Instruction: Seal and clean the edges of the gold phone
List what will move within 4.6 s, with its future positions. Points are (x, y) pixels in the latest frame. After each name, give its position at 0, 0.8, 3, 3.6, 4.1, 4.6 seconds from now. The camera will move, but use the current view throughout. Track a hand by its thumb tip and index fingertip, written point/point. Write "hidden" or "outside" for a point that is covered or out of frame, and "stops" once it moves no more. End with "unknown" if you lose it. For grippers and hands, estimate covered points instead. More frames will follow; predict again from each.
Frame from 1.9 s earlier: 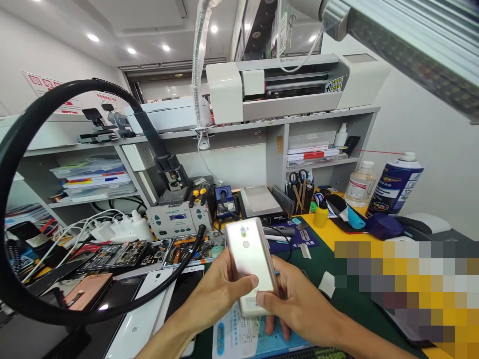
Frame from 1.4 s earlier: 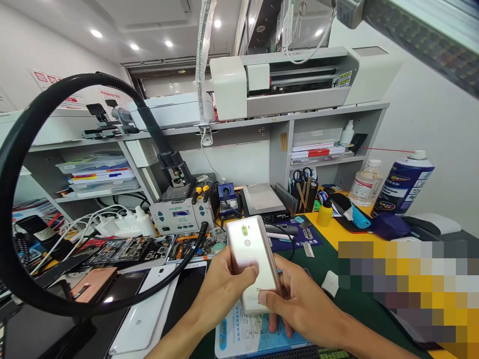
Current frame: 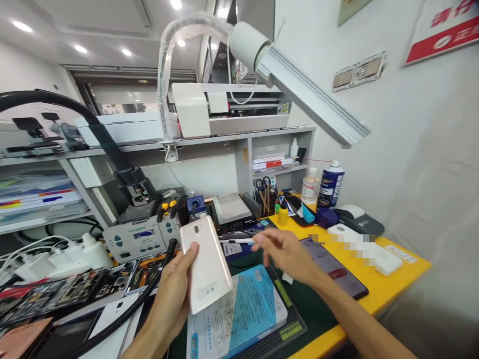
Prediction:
gold phone: (205, 263) (217, 280) hidden (218, 284) (219, 285) (219, 288)
blue spray can with red straw: (330, 186) (330, 186) (346, 179) (397, 340) (287, 340) (277, 325)
small white wipe: (287, 277) (225, 298) (273, 276) (273, 276) (273, 276) hidden
left hand: (202, 247)/(208, 247) (208, 250)/(220, 247) unknown
right hand: (255, 241)/(253, 250) (235, 289)/(236, 298) (352, 155)/(360, 153) (377, 349)/(371, 265) outside/(256, 290) outside/(251, 284)

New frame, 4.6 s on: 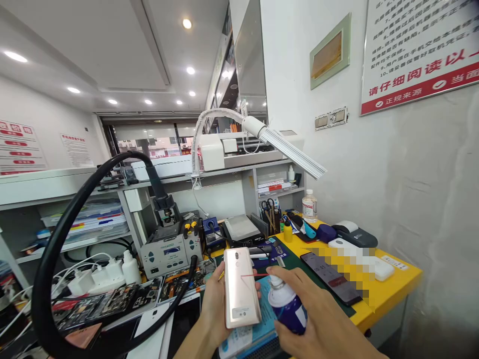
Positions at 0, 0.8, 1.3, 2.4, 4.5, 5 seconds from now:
blue spray can with red straw: (288, 307) (288, 316) (287, 318) (291, 292) hidden hidden
right hand: (285, 321)/(267, 271) (287, 328)/(264, 279) (286, 327)/(263, 279) (280, 304)/(263, 260) unknown

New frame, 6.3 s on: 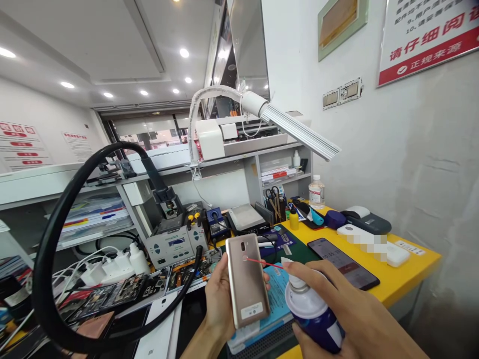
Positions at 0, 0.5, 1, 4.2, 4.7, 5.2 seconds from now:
gold phone: (247, 279) (246, 279) (246, 278) (240, 274) stops
blue spray can with red straw: (314, 314) (311, 321) (307, 328) (303, 345) stops
left hand: (231, 254)/(257, 254) (231, 253)/(253, 250) (231, 253)/(251, 249) (224, 250)/(243, 245) stops

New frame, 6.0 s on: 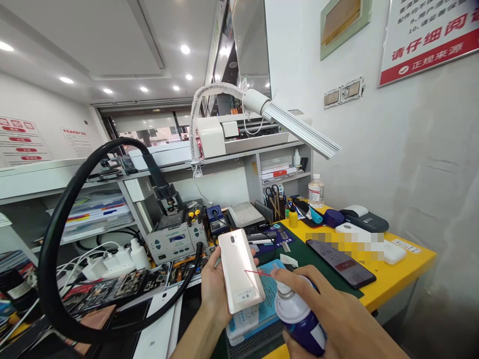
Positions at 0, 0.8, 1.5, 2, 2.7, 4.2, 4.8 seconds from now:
blue spray can with red straw: (301, 320) (290, 307) (288, 294) (286, 291) (284, 289) (336, 183) (327, 189)
left hand: (225, 246)/(243, 243) (227, 247)/(247, 245) (228, 247)/(248, 248) (230, 247)/(249, 247) (232, 246)/(249, 253) (231, 254)/(238, 248) (221, 240)/(246, 239)
right hand: (300, 322)/(269, 271) (291, 313)/(263, 264) (293, 305)/(264, 255) (292, 304)/(261, 254) (290, 302)/(258, 250) (328, 163)/(331, 156) (321, 178)/(322, 174)

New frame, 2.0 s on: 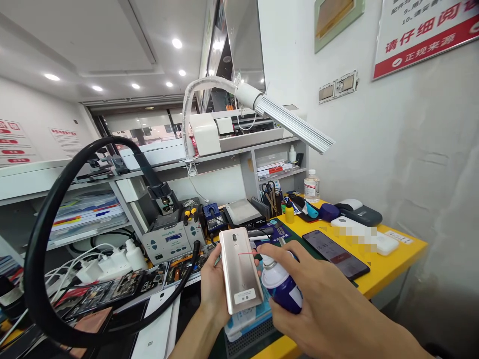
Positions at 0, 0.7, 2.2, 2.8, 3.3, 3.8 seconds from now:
gold phone: (240, 269) (241, 270) (237, 263) (234, 261) (237, 268) (241, 276)
blue spray can with red straw: (282, 286) (280, 284) (331, 178) (323, 184) stops
left hand: (227, 244)/(246, 244) (228, 243)/(245, 250) (228, 251)/(236, 245) (217, 238)/(243, 236) (223, 242)/(242, 242) (232, 250)/(235, 252)
right hand: (288, 299)/(257, 250) (286, 297)/(253, 246) (323, 157)/(326, 151) (317, 174)/(318, 169) (330, 169)/(342, 161) (290, 247)/(289, 250)

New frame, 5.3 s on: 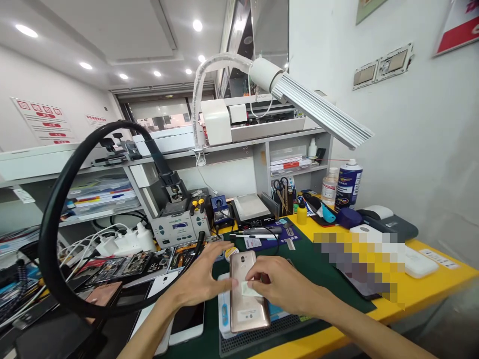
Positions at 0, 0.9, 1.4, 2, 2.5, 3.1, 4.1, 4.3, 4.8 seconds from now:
small white wipe: (250, 289) (240, 270) (240, 288) (242, 293) (235, 286) (231, 262) (237, 306) (245, 298) (250, 290)
left hand: (237, 278)/(236, 245) (234, 335)/(233, 251) (233, 336)/(233, 252) (236, 339)/(233, 253) (238, 342)/(229, 253) stops
right hand: (251, 280)/(247, 285) (250, 291)/(237, 278) (257, 309)/(238, 294) (260, 318)/(242, 302) (248, 304)/(234, 291) (237, 277)/(227, 267) (250, 327)/(238, 313) (260, 322)/(243, 306) (265, 314)/(249, 301)

